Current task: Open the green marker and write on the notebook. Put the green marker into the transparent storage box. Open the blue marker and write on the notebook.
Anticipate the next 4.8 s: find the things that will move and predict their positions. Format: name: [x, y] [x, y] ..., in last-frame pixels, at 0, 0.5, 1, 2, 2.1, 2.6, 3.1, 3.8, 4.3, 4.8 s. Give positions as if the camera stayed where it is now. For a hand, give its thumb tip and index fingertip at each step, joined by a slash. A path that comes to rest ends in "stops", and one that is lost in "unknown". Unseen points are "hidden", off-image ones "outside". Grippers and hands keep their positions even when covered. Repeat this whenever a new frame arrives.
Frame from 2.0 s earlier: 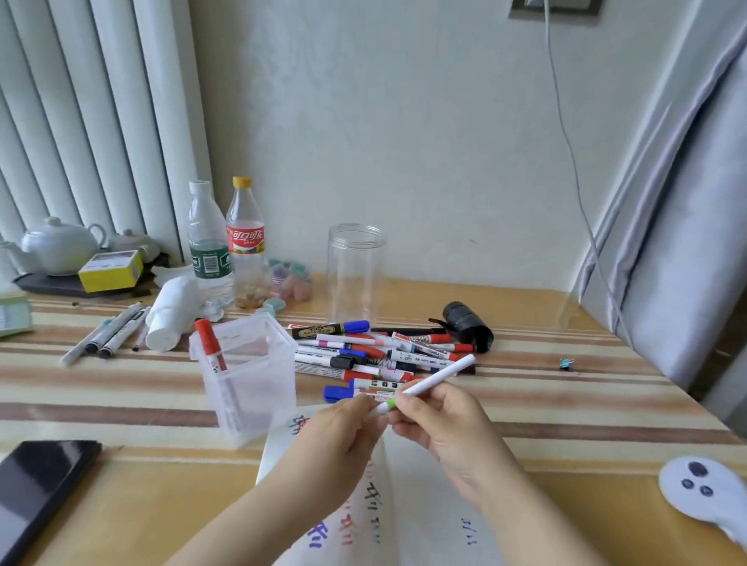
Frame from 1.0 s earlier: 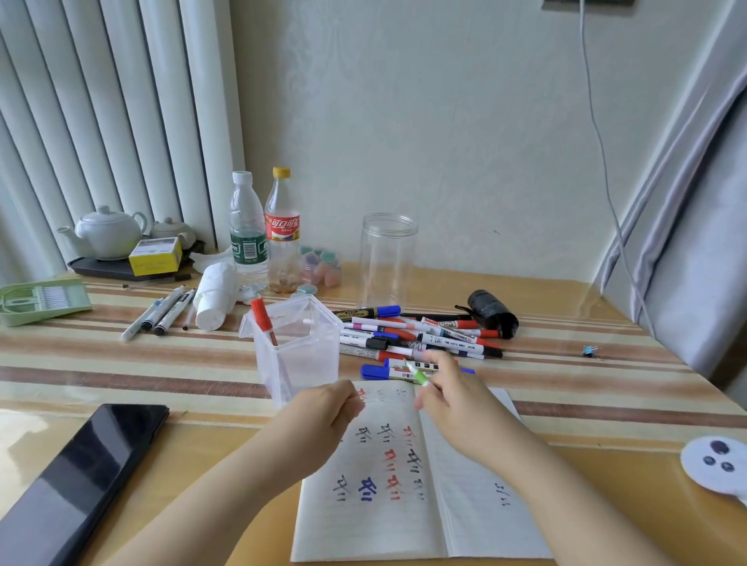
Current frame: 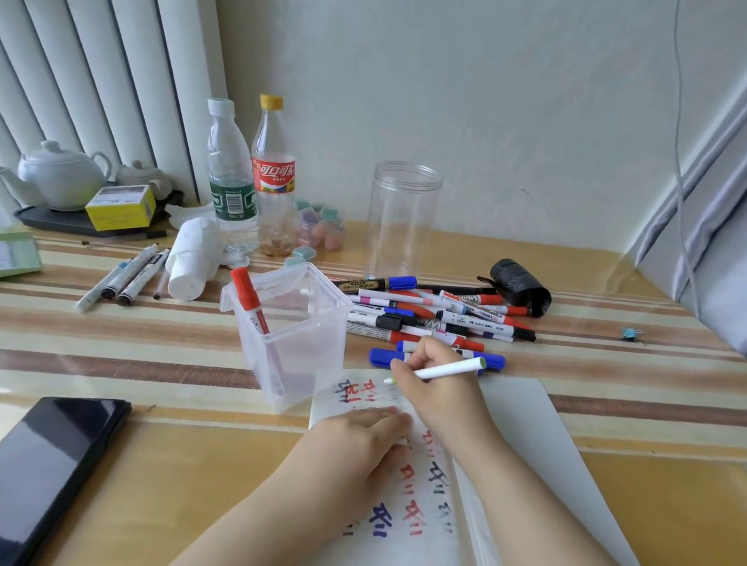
thin white marker with green band: [439, 371] [426, 373] [427, 375] [441, 371] [454, 369] [482, 354] [471, 368] [270, 281] [271, 319] [271, 351]
left hand: [402, 448]/[411, 439] [399, 448]/[404, 452] [399, 448]/[405, 447] [404, 441]/[416, 424] [396, 430]/[412, 423] [392, 387]/[398, 393] [410, 415]/[407, 453] [232, 254]/[231, 236] [257, 318]/[254, 303] [402, 403]/[407, 388]
right hand: [394, 360]/[413, 379] [383, 367]/[402, 384] [387, 377]/[407, 391] [401, 363]/[421, 383] [411, 352]/[431, 377] [429, 339]/[466, 376] [401, 369]/[455, 413] [415, 310]/[409, 361] [457, 361]/[457, 367] [422, 358]/[418, 346]

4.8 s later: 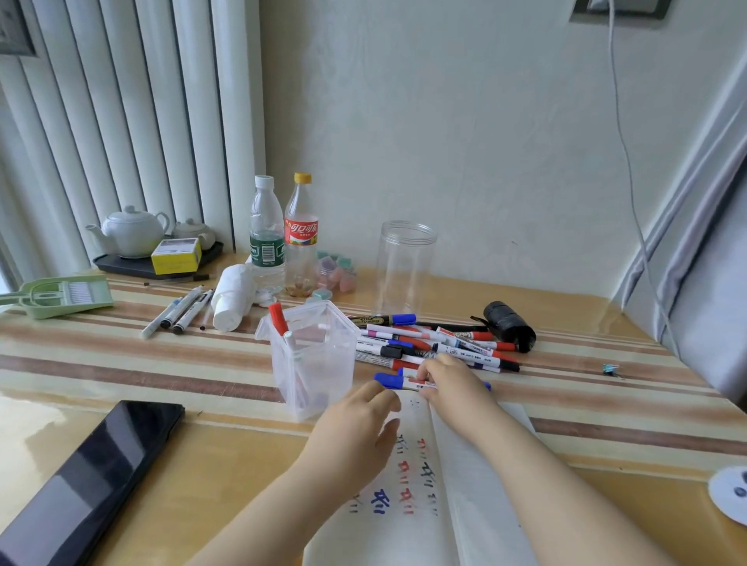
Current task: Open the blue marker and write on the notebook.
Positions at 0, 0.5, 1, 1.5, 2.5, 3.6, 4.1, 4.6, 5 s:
thick white marker with blue cap: [413, 384] [420, 386] [407, 462] [418, 445] [459, 352] [438, 394] [444, 394] [441, 395] [453, 374]
left hand: [398, 411]/[402, 400] [392, 409]/[396, 382] [393, 459]/[387, 457] [405, 451]/[390, 456] [419, 471]/[418, 439] [418, 463]/[429, 421] [418, 466]/[426, 422] [421, 456]/[429, 411] [401, 428]/[403, 419]
right hand: [418, 381]/[415, 372] [417, 383]/[418, 371] [398, 459]/[393, 434] [421, 476]/[420, 468] [428, 363]/[419, 347] [408, 390]/[420, 402] [418, 395]/[430, 404] [413, 394]/[426, 403] [425, 364]/[443, 383]

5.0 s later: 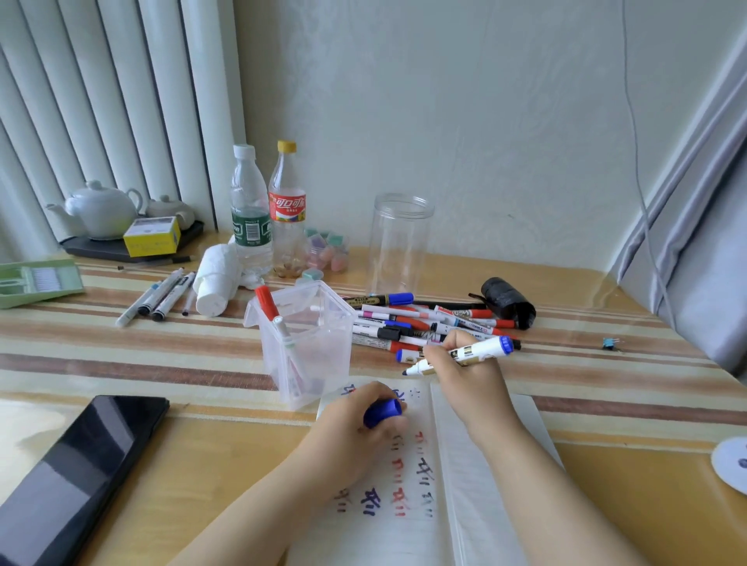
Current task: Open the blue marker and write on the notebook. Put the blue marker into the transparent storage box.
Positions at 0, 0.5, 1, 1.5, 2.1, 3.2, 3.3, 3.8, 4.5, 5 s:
thick white marker with blue cap: [459, 356] [492, 370] [477, 386] [471, 387] [415, 352] [299, 340] [290, 339] stops
thick white marker with blue cap: [418, 357] [418, 357] [418, 357] [418, 357] [418, 357] [418, 357] [418, 357] [441, 361] [449, 350] [425, 409]
left hand: [404, 414]/[405, 404] [433, 411]/[420, 413] [414, 406]/[423, 434] [415, 402]/[424, 426] [384, 364]/[375, 361] [332, 318]/[329, 303] [386, 352]/[386, 341] [427, 556]/[459, 496] [430, 401]/[417, 372] [400, 415]/[398, 417]
right hand: [427, 345]/[447, 365] [441, 357]/[483, 384] [441, 376]/[472, 411] [431, 378]/[462, 413] [391, 336]/[405, 373] [428, 333]/[415, 340] [443, 345]/[437, 348] [452, 362]/[452, 348] [435, 366]/[434, 359] [414, 443]/[420, 402]

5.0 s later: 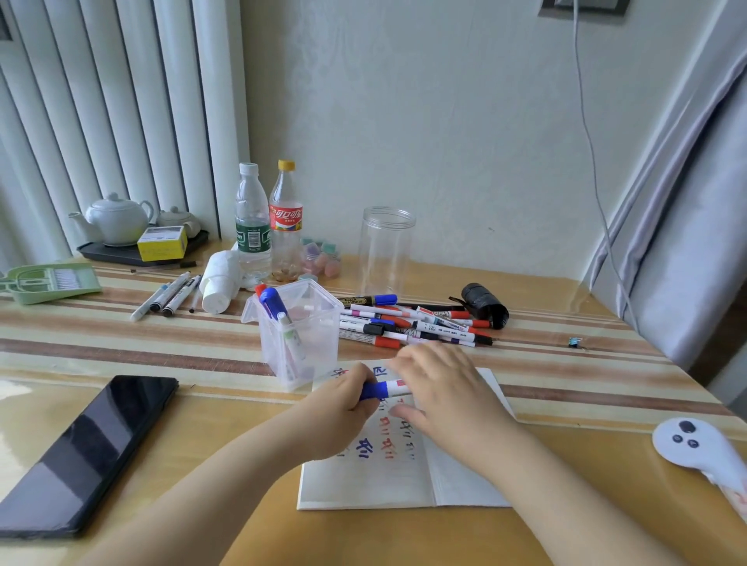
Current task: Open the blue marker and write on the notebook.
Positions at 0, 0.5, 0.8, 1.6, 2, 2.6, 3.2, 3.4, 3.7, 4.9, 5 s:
thick white marker with blue cap: [399, 387] [389, 420] [391, 422] [385, 419] [447, 379] [432, 343] [427, 353] [434, 352] [427, 356] [450, 340] [451, 331]
left hand: [376, 390]/[374, 392] [381, 400]/[373, 416] [383, 402]/[376, 416] [381, 403]/[371, 418] [357, 372]/[348, 377] [405, 401]/[407, 386] [406, 399]/[413, 378] [406, 401]/[414, 378] [406, 401]/[413, 379] [387, 378]/[391, 367] [385, 366]/[388, 356]
right hand: [389, 416]/[395, 381] [375, 417]/[382, 407] [367, 410]/[358, 364] [366, 412]/[356, 372] [429, 362]/[426, 335] [409, 327]/[397, 344] [403, 353]/[414, 364] [411, 354]/[421, 362] [403, 358]/[417, 367] [420, 332]/[436, 349] [419, 323]/[435, 342]

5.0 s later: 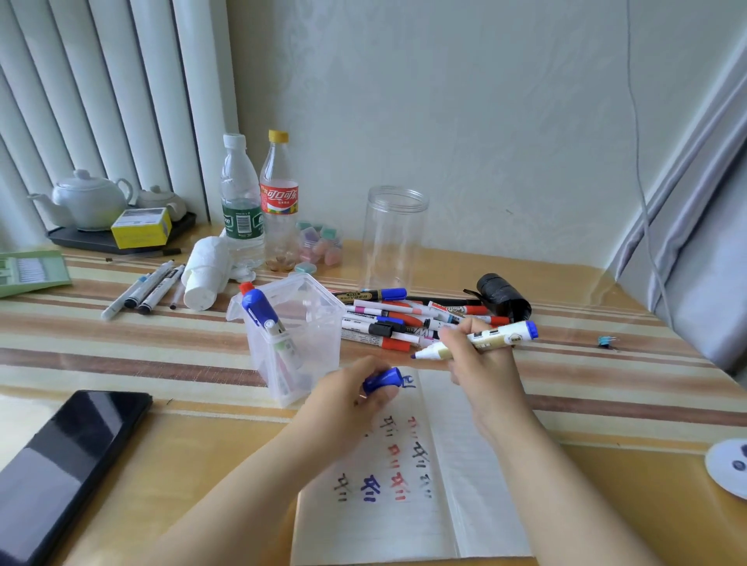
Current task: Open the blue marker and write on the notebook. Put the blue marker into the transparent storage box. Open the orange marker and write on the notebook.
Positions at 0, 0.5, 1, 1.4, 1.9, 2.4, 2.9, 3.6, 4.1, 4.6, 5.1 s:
thick white marker with blue cap: [479, 342] [457, 349] [421, 370] [346, 320] [280, 301] [288, 324] [296, 348] stops
thin white marker with orange band: hidden hidden hidden hidden hidden [414, 339] [405, 329] [445, 387] [377, 427] [432, 389] [387, 380]
left hand: [396, 380]/[399, 367] [400, 386]/[410, 369] [378, 397]/[392, 417] [317, 338]/[308, 329] [270, 277]/[263, 246] [319, 310]/[320, 290] [380, 406]/[381, 400] [389, 392]/[385, 393] [378, 420]/[368, 433] [348, 410]/[334, 421] [322, 410]/[308, 428]
right hand: [437, 329]/[458, 354] [421, 344]/[444, 368] [379, 357]/[414, 385] [355, 307]/[340, 334] [410, 308]/[394, 325] [426, 353]/[417, 342] [420, 331]/[417, 328] [485, 377]/[480, 379] [380, 443]/[380, 449] [422, 395]/[414, 342] [344, 360]/[339, 375]

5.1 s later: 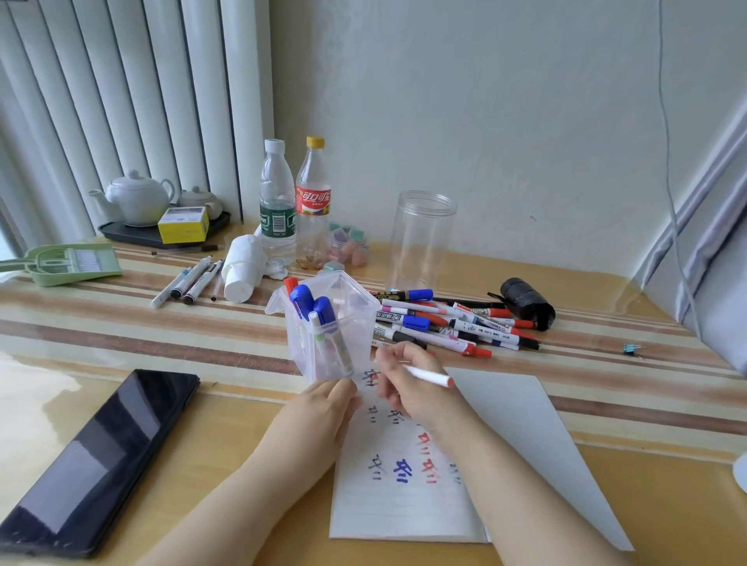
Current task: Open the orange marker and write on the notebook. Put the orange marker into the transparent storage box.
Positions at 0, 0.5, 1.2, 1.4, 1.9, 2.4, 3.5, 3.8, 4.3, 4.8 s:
thin white marker with orange band: [418, 373] [411, 382] [415, 386] [415, 385] [417, 384] [448, 356] [381, 330] [328, 274] hidden hidden
left hand: [357, 398]/[343, 414] [351, 386]/[336, 398] [350, 389]/[335, 399] [349, 386]/[334, 400] [349, 391]/[335, 401] [365, 384]/[364, 399] [343, 330]/[343, 333] [291, 240]/[292, 228] [339, 293]/[340, 282] [393, 377]/[394, 374]
right hand: [377, 353]/[372, 366] [372, 378]/[387, 388] [376, 388]/[393, 394] [376, 380]/[392, 390] [382, 378]/[397, 390] [394, 354]/[418, 369] [401, 327]/[391, 350] [436, 307]/[435, 340] [416, 338]/[415, 322] [408, 321]/[410, 329]

